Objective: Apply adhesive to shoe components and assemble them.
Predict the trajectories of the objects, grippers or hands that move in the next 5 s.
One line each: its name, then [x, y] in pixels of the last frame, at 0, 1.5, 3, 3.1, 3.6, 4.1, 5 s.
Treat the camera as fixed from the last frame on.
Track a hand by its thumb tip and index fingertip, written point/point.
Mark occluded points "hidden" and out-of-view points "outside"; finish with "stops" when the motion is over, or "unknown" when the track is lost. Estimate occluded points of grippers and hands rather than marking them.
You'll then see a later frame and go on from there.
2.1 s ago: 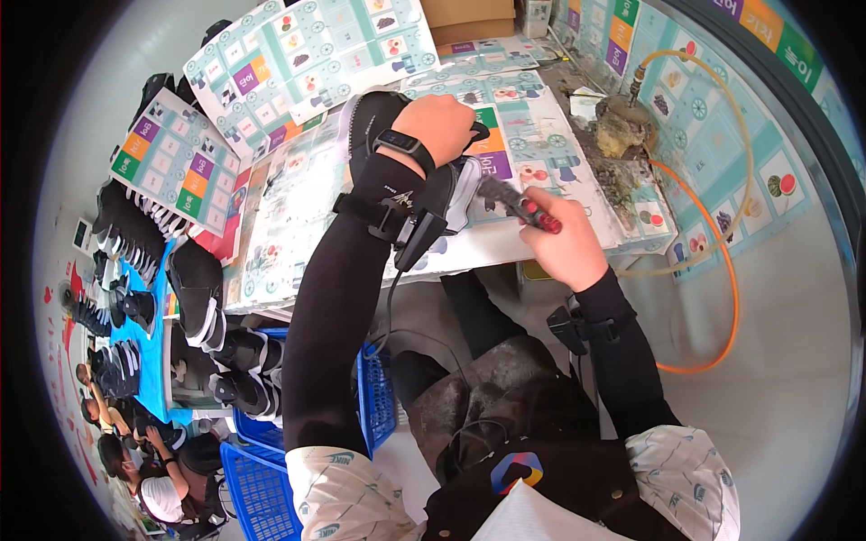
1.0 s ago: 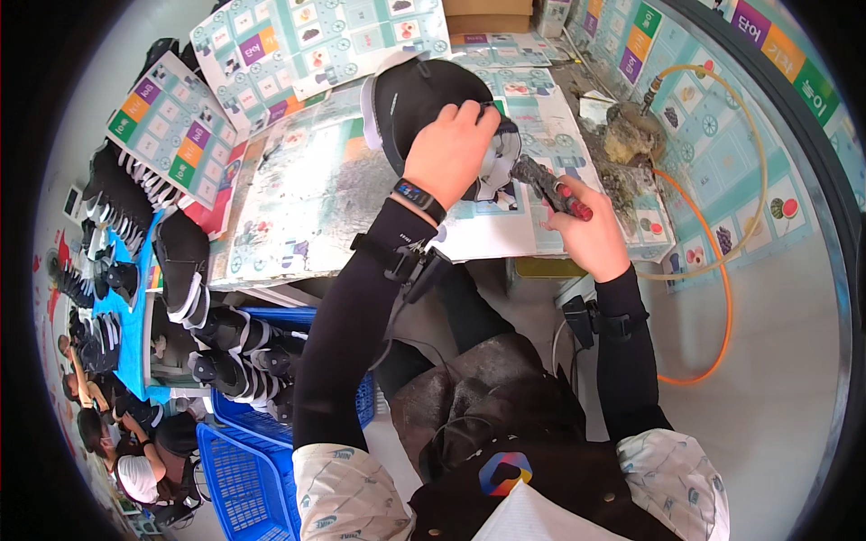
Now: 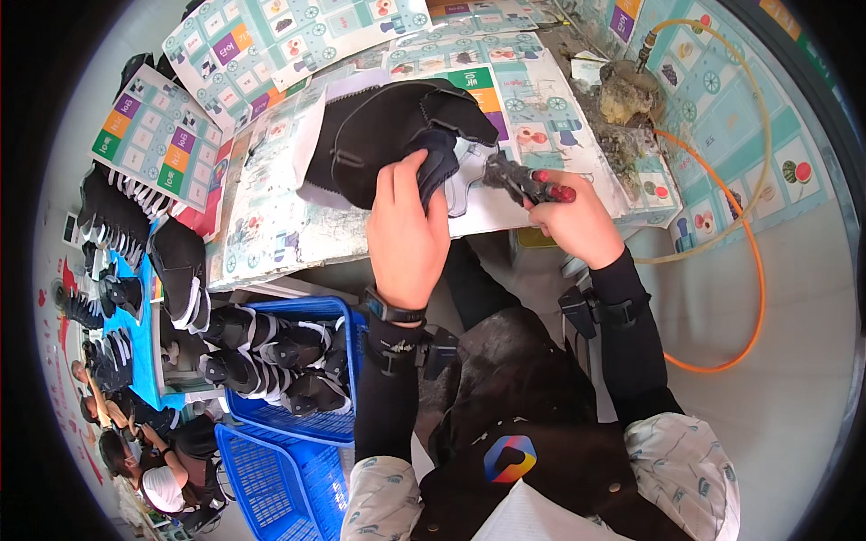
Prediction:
black shoe upper with grey lining: [392, 142] [402, 163] [381, 188] [389, 203] [378, 187] [367, 177] [425, 151]
glue spray gun with red knob: [525, 181] [528, 209] [586, 158] [586, 158] [586, 158] [577, 151] [590, 213]
left hand: [434, 191]/[422, 155] [423, 238]/[405, 207] [284, 232]/[285, 208] [288, 238]/[291, 214] [282, 235]/[287, 215] [270, 193]/[272, 169] [389, 118]/[378, 109]
right hand: [537, 214]/[533, 207] [543, 238]/[536, 232] [488, 157]/[459, 154] [481, 163]/[468, 142] [475, 176]/[472, 143] [572, 191]/[585, 146] [552, 250]/[549, 244]

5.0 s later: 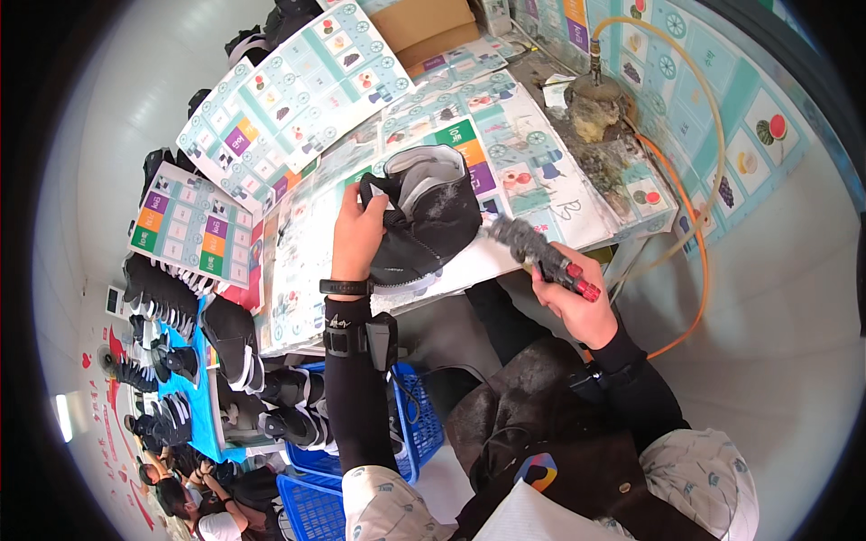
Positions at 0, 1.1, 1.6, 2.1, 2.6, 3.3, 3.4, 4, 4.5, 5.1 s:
black shoe upper with grey lining: [422, 216] [410, 202] [410, 209] [410, 209] [409, 210] [385, 193] [398, 207] [400, 212] [376, 204] [328, 440]
glue spray gun with red knob: [544, 254] [545, 274] [522, 287] [524, 282] [517, 290] [546, 261] [537, 260] [507, 276] [537, 243] [518, 179]
left hand: [382, 195]/[374, 187] [372, 167]/[379, 145] [373, 177]/[377, 158] [368, 176]/[367, 163] [379, 175]/[389, 161] [343, 163]/[367, 151] [357, 182]/[381, 168] [358, 185]/[382, 171] [338, 187]/[351, 167] [332, 471]/[328, 462]
right hand: [537, 288]/[535, 282] [551, 308]/[540, 292] [527, 312]/[529, 305] [530, 309]/[520, 294] [521, 316]/[522, 306] [549, 291]/[533, 269] [545, 291]/[529, 271] [513, 303]/[507, 294] [541, 270]/[531, 237] [415, 373]/[358, 358]

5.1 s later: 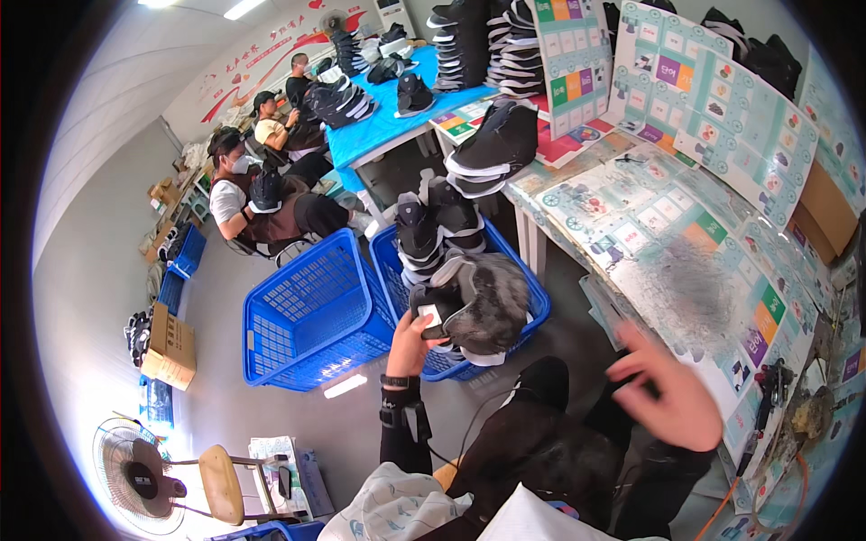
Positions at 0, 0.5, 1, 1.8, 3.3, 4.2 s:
black shoe upper with grey lining: [476, 303] [435, 342] [347, 81] hidden [301, 77] hidden
left hand: [432, 314]/[436, 303] [421, 368]/[421, 368] [328, 92]/[322, 72] [507, 268]/[497, 264] [509, 314]/[489, 285] [488, 301]/[505, 336]
right hand: [640, 395]/[642, 338] [422, 364]/[364, 310] [551, 366]/[533, 348] [577, 455]/[557, 358] [504, 409]/[435, 337] [504, 449]/[478, 405]

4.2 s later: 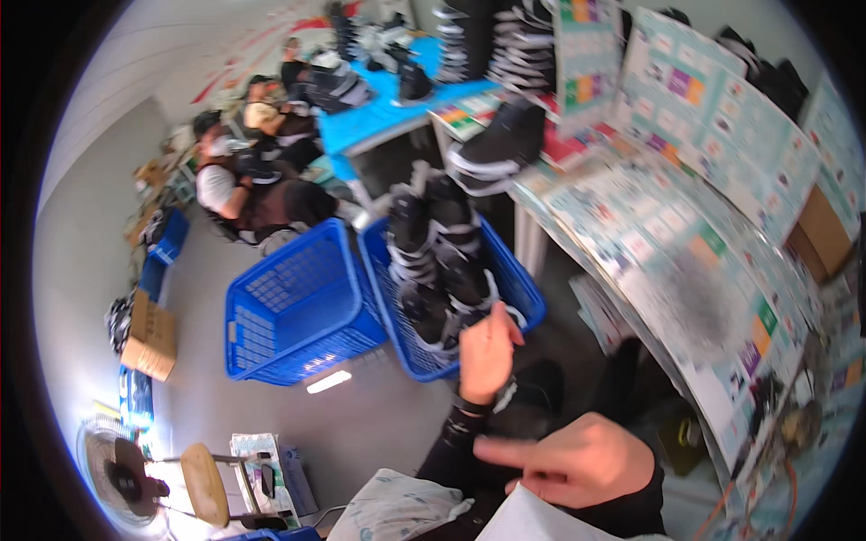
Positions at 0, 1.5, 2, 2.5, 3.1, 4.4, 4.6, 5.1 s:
left hand: [499, 306]/[514, 343] [510, 296]/[548, 357] [283, 390]/[319, 395] [422, 431]/[456, 450] [555, 277]/[565, 325] [475, 369]/[470, 363] [467, 331]/[473, 316] [494, 348]/[531, 350]
right hand: [526, 464]/[504, 422] [646, 278]/[604, 346] [531, 421]/[547, 401] [592, 392]/[589, 403] [670, 445]/[747, 366] [572, 427]/[587, 272] [480, 377]/[492, 368] [516, 378]/[522, 377]

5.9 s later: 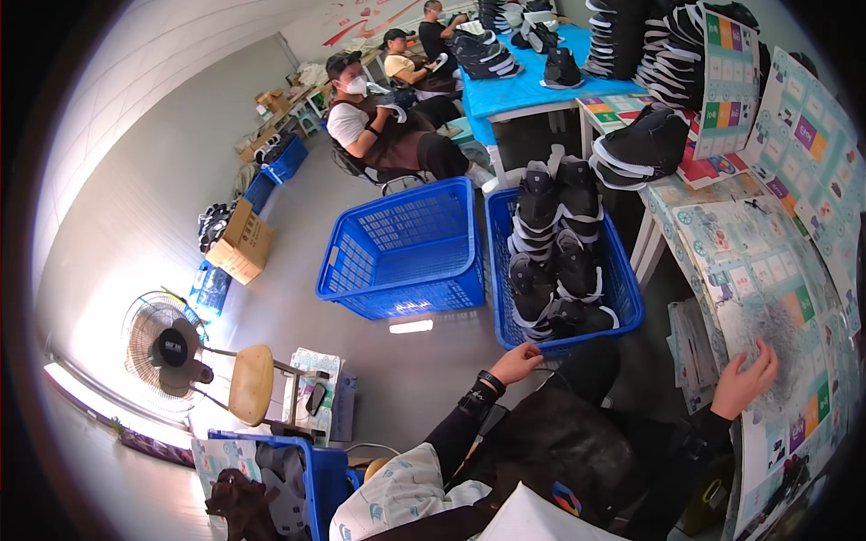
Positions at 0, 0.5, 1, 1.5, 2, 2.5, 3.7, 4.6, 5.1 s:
black shoe upper with grey lining: [576, 319] [576, 319] [576, 319] [576, 319] [576, 319] [576, 319] [586, 324] [612, 347] [605, 365]
left hand: [540, 358]/[538, 354] [534, 382]/[534, 352] [533, 381]/[536, 350] [535, 376]/[536, 348] [529, 367]/[536, 350] [526, 363]/[530, 350] [560, 332]/[559, 335] [621, 329]/[611, 330] [589, 361]/[603, 333]
right hand: [751, 352]/[763, 341] [702, 337]/[710, 323] [586, 342]/[626, 296] [599, 354]/[740, 314] [598, 406]/[567, 319] [700, 332]/[672, 238] [745, 353]/[761, 345] [609, 387]/[619, 343] [632, 384]/[647, 353]

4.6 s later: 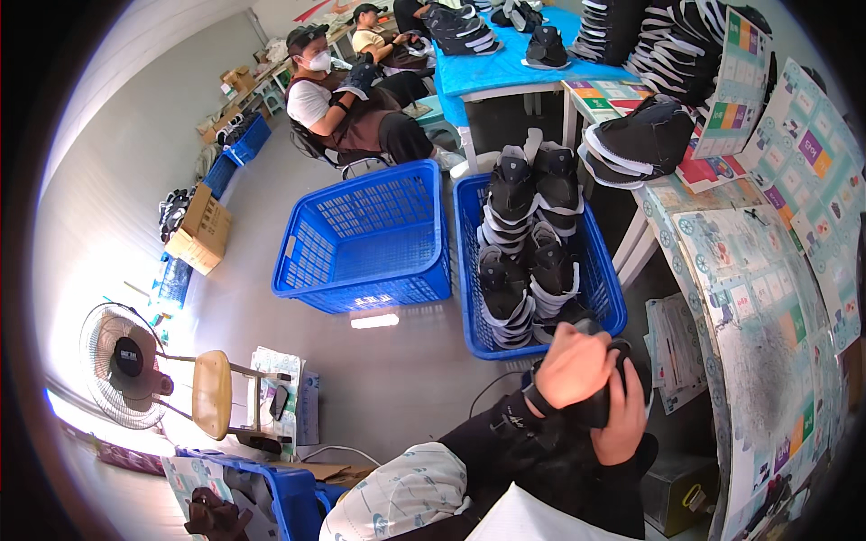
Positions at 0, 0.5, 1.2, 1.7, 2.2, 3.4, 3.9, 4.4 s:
black shoe upper with grey lining: [605, 379] [596, 401] [571, 394] [552, 396] [566, 396] [549, 395] [557, 396] [559, 395]
left hand: [613, 354]/[601, 354] [575, 386]/[594, 358] [555, 364]/[566, 338] [546, 365]/[553, 338] [563, 373]/[576, 348] [545, 347]/[558, 332] [550, 362]/[565, 347] [564, 373]/[572, 353]
right hand: [597, 414]/[611, 372] [620, 408]/[638, 376] [758, 447]/[778, 389] [634, 379]/[649, 391] [605, 392]/[612, 371] [633, 420]/[645, 397] outside [587, 393]/[603, 377]

